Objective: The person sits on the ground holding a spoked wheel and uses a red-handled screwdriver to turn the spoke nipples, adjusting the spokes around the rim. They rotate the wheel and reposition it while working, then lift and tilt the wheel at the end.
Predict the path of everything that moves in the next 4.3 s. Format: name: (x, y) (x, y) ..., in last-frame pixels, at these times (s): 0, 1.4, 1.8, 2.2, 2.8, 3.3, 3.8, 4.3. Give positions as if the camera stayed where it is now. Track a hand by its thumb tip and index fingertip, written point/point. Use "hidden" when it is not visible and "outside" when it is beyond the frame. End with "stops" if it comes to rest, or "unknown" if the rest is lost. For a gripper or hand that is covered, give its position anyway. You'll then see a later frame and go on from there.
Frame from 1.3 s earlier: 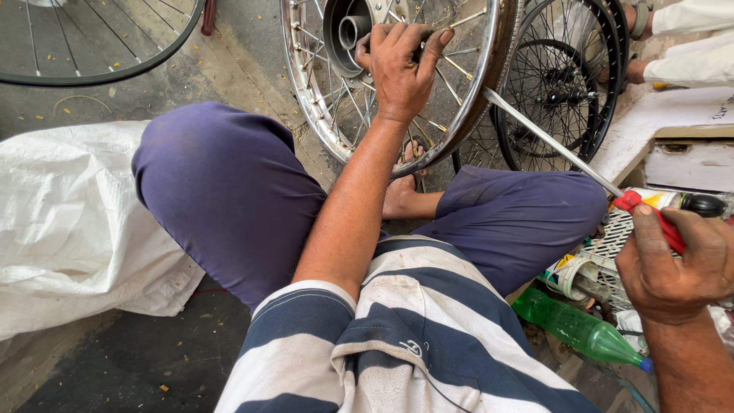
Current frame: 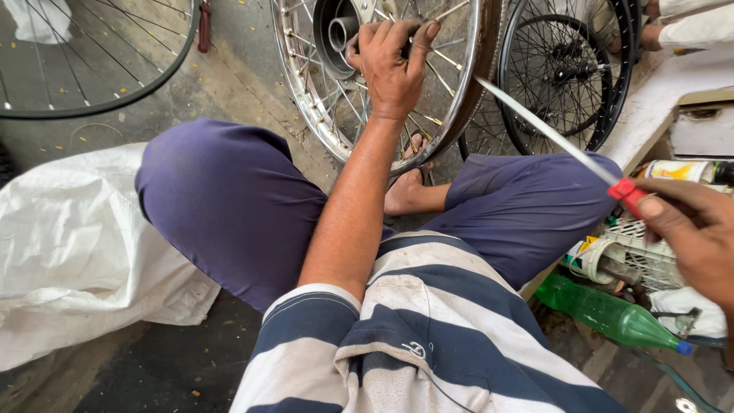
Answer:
chrome spoked wheel: (376, 29) (361, 21) (369, 23) (372, 24) (365, 22) (376, 20) (393, 20) (389, 25)
long red-handled screwdriver: (585, 161) (563, 165) (577, 160) (576, 153) (555, 157) (575, 150) (619, 158) outside
left hand: (434, 30)/(422, 33) (415, 34)/(403, 42) (425, 33)/(413, 35) (429, 32)/(416, 33) (414, 30)/(403, 37) (433, 32)/(421, 30) (460, 34)/(447, 34) (442, 50)/(427, 42)
right hand: (637, 209)/(630, 192) (614, 204)/(621, 181) (614, 214)/(643, 171) (635, 193)/(637, 174) (597, 211)/(602, 179) (627, 193)/(621, 173) (684, 201)/(672, 182) (504, 23)/(521, 10)

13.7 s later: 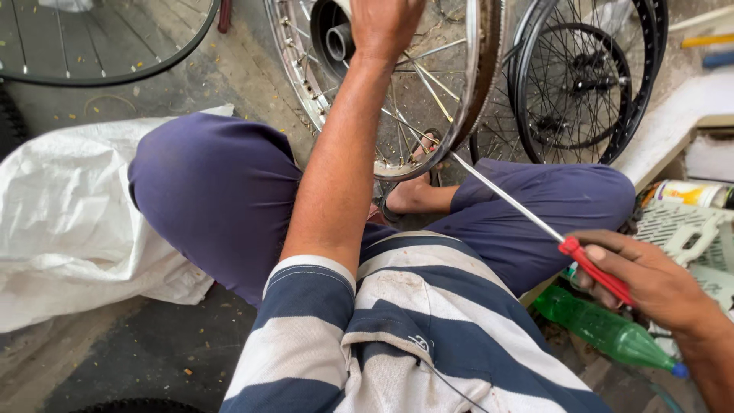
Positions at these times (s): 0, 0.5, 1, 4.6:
chrome spoked wheel: hidden (366, 33) (364, 32) (393, 43)
long red-handled screwdriver: (545, 227) (574, 194) (570, 191) (554, 222)
right hand: (582, 255)/(564, 246) (614, 241)/(631, 221) (610, 237)/(624, 217) (598, 256)/(587, 248)

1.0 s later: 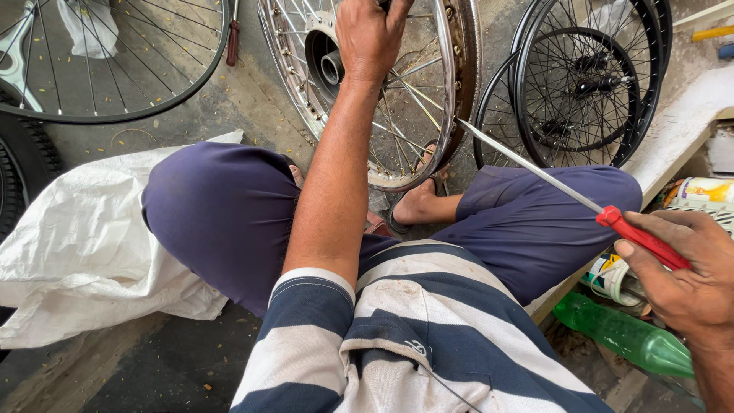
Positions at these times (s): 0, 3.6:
chrome spoked wheel: (362, 55) (391, 63)
long red-handled screwdriver: (576, 195) (565, 228)
left hand: outside (464, 21)/(439, 2)
right hand: (620, 240)/(634, 219) (613, 260)/(601, 252)

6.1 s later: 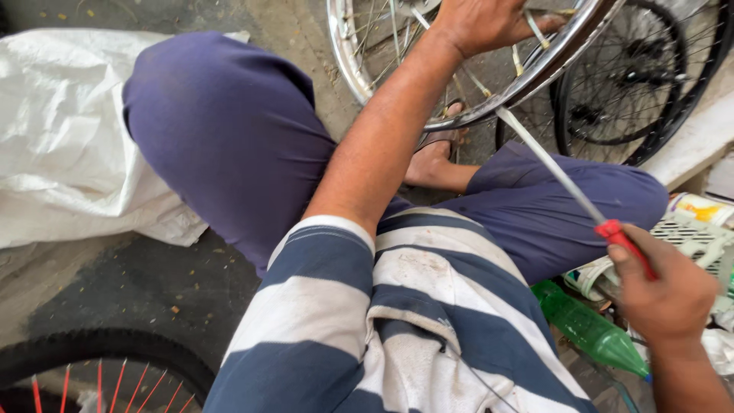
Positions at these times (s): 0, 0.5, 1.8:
right hand: (613, 243)/(627, 229) (626, 250)/(656, 230) (633, 245)/(628, 222)

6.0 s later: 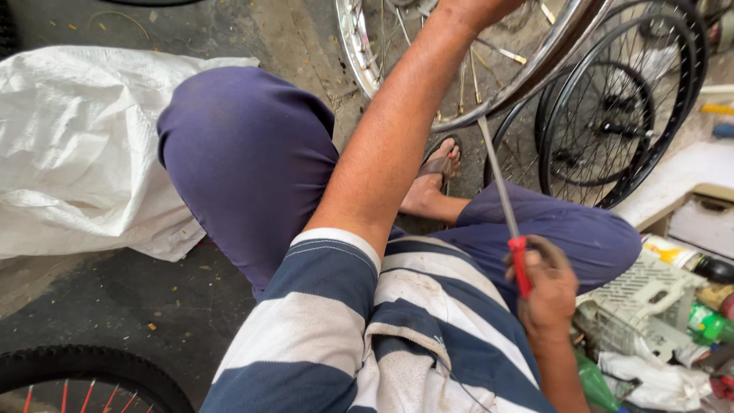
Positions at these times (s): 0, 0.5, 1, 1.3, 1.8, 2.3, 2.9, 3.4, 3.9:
chrome spoked wheel: hidden outside outside outside (453, 30) (453, 27) (463, 31) (468, 16) (468, 14)
long red-handled screwdriver: (506, 206) (500, 202) (493, 206) (529, 236) (575, 237) (577, 230) (574, 228) (575, 239) (564, 234)
right hand: (527, 255)/(520, 243) (507, 256)/(523, 235) (507, 258)/(508, 238) (558, 287)/(558, 267) (594, 287)/(618, 277) (592, 282)/(617, 274) (604, 290)/(622, 273) (599, 295)/(621, 282) (587, 285)/(599, 266)

